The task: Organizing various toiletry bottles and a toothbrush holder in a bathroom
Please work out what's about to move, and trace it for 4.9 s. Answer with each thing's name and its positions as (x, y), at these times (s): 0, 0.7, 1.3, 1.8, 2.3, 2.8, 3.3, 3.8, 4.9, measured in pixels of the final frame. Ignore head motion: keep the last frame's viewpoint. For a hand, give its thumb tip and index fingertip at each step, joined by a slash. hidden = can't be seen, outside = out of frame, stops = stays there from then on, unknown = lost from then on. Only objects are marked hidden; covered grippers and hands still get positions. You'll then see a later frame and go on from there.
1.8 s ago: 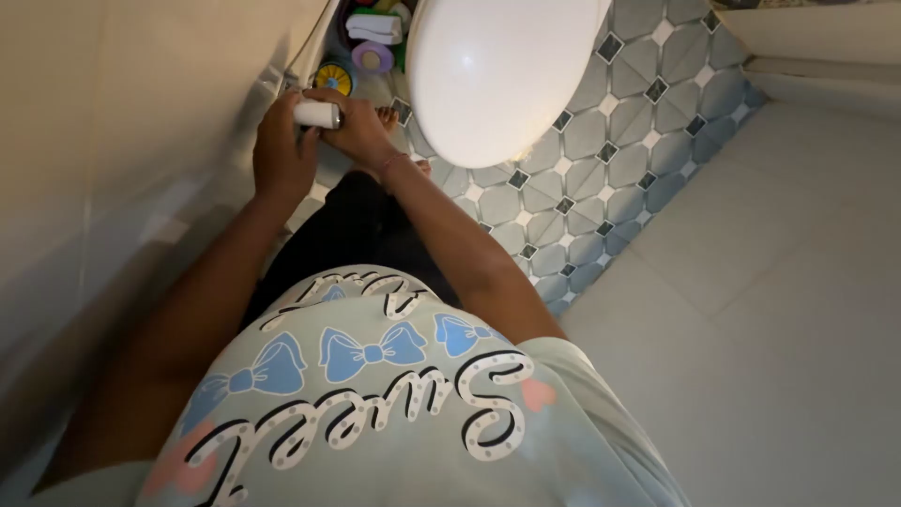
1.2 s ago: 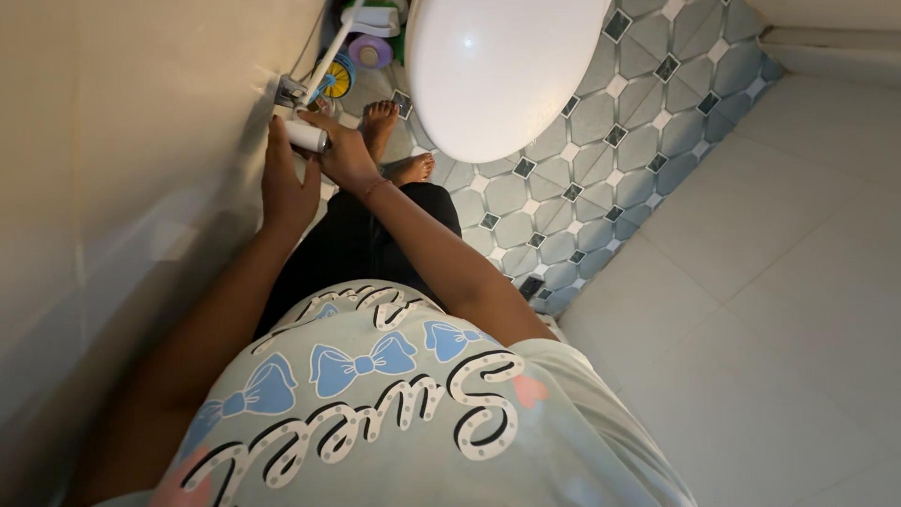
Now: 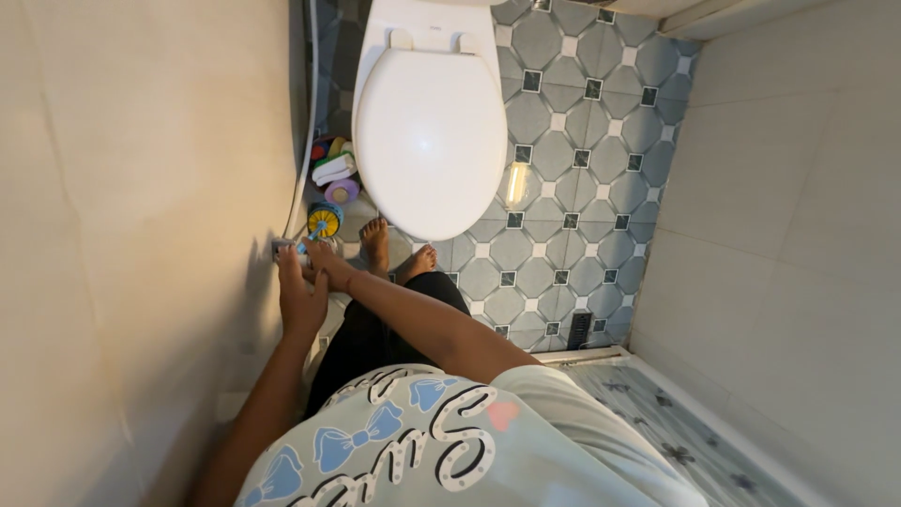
white bidet sprayer: (291, 253) (284, 270) (284, 270) (284, 270) (284, 270) hidden hidden hidden hidden
left hand: (324, 271)/(290, 243) (421, 226)/(406, 191) (642, 268)/(680, 233) (651, 175)/(692, 112) outside outside outside outside (717, 1)/outside
right hand: (298, 270)/(302, 236) (426, 221)/(422, 209) (655, 244)/(647, 243) (678, 168)/(665, 164) (667, 26)/outside outside outside outside outside

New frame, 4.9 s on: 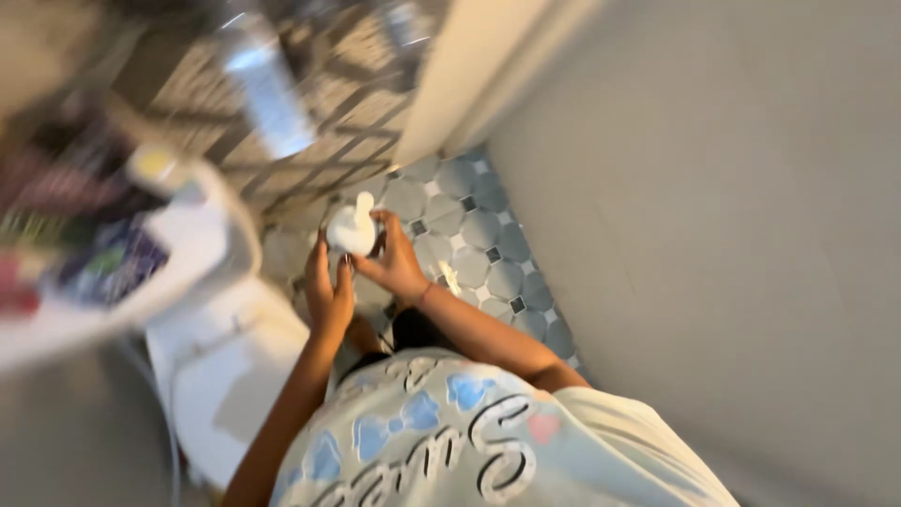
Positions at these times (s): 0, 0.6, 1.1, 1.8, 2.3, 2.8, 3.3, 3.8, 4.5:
white pump soap bottle: (352, 230) (491, 202) (720, 271) outside outside outside outside outside hidden
left hand: (344, 259)/(323, 234) (459, 225)/(458, 195) (681, 282)/(716, 240) outside outside outside outside outside outside
right hand: (354, 254)/(373, 215) (479, 225)/(511, 196) (698, 290)/(737, 281) outside outside outside outside outside outside

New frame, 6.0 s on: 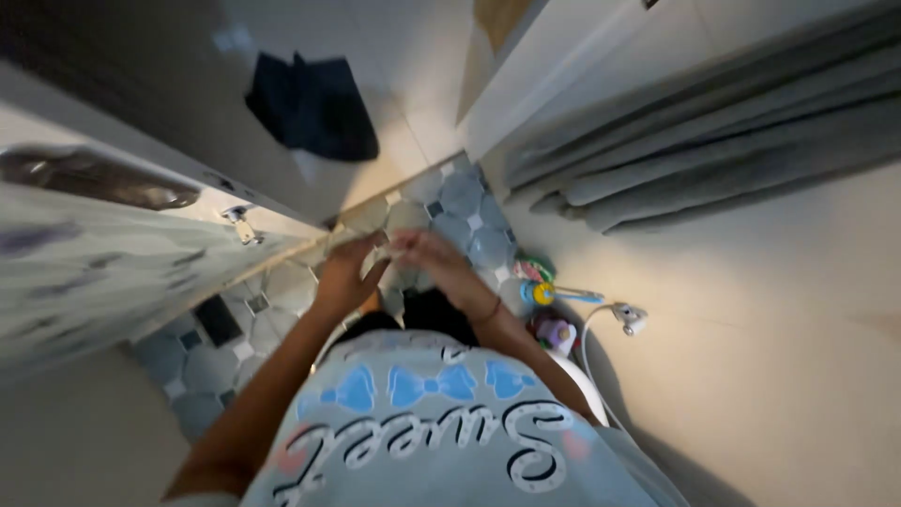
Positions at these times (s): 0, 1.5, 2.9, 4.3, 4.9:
blue plastic basin: hidden hidden hidden (261, 11) (317, 24)
left hand: (387, 261)/(384, 234) (396, 105)/(389, 92) (339, 84)/(333, 77) (297, 32)/(287, 31) (331, 63)/(323, 62)
right hand: (408, 246)/(396, 232) (396, 94)/(391, 93) (339, 80)/(335, 78) (287, 17)/(288, 21) (346, 45)/(344, 44)

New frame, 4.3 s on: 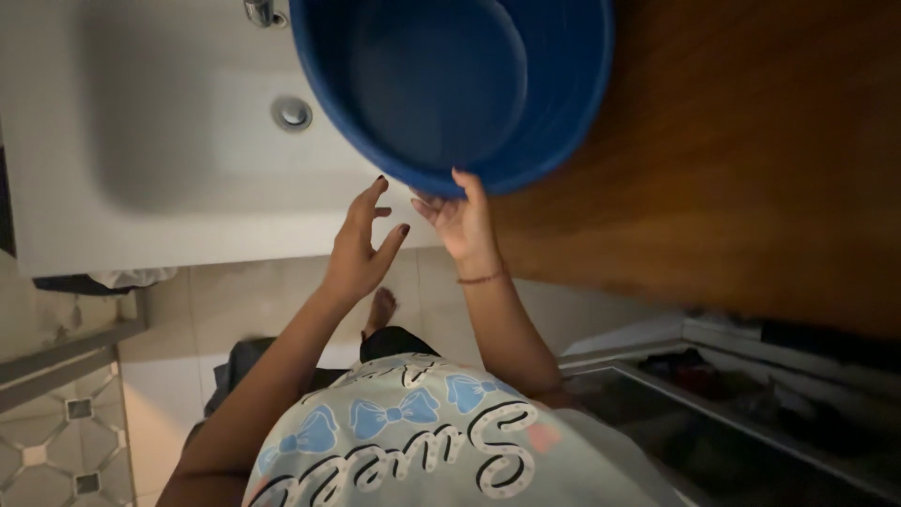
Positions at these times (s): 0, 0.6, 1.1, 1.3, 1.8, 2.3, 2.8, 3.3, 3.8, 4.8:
blue plastic basin: (450, 70) (438, 352) (379, 414) (359, 405) (375, 343) (407, 291) (396, 265) stops
left hand: (401, 227)/(381, 179) (324, 398)/(326, 352) (315, 426)/(312, 414) (307, 423)/(294, 418) (335, 380)/(328, 380) (346, 351)/(323, 344) (329, 330)/(341, 339) (376, 347)/(356, 339) (371, 400)/(360, 376) (38, 253)/outside
right hand: (454, 168)/(440, 175) (438, 422)/(442, 407) (397, 479)/(395, 477) (390, 452)/(389, 455) (385, 371)/(390, 378) (391, 335)/(403, 333) (392, 310)/(403, 306) (365, 359)/(373, 352) (392, 361)/(395, 348) (69, 249)/(64, 213)

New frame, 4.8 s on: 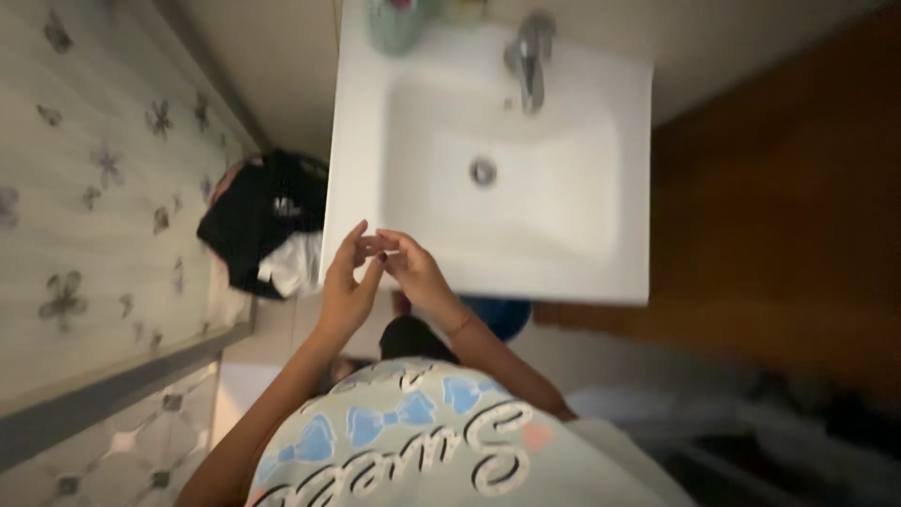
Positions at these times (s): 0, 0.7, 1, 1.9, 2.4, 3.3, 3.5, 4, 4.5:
green toothbrush holder with brushes and pink comb: (398, 20) outside outside outside outside outside outside outside outside
left hand: (380, 258)/(362, 222) (371, 23)/outside (376, 68)/(351, 25) outside outside outside outside outside outside
right hand: (379, 257)/(377, 229) (380, 33)/outside (374, 67)/(420, 6) outside/(148, 460) outside outside outside outside outside

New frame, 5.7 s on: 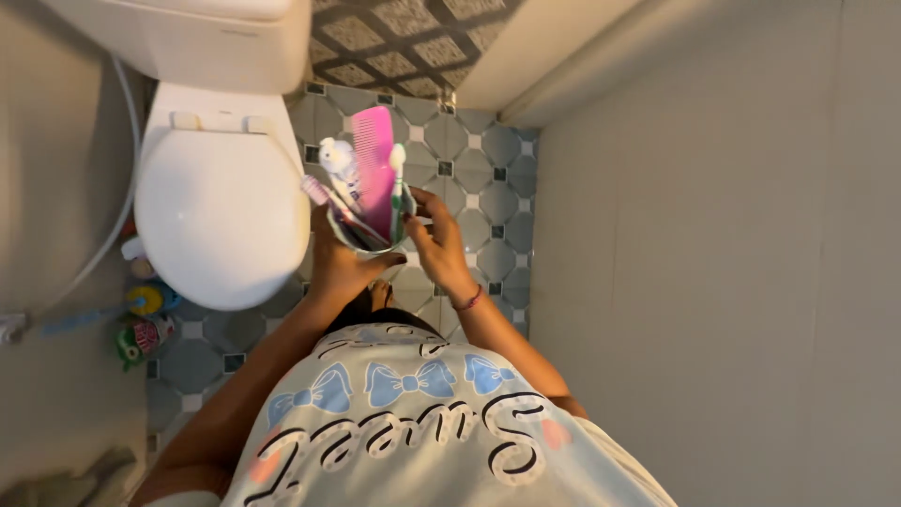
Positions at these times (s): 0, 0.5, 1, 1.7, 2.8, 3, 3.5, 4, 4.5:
green toothbrush holder with brushes and pink comb: (370, 215) (300, 102) outside outside outside outside outside outside hidden
slim bottle with white and yellow cap: hidden outside outside outside outside outside outside (400, 34) (633, 171)
left hand: (410, 246)/(349, 191) (330, 131)/(256, 78) outside outside outside (266, 18)/outside (270, 82)/(248, 36) (379, 105)/(375, 72) (557, 200)/(572, 170)
right hand: (410, 216)/(408, 187) (326, 113)/(335, 64) outside outside (317, 9)/outside (289, 7)/outside (258, 56)/(263, 11) (378, 86)/(404, 52) (572, 187)/(606, 177)

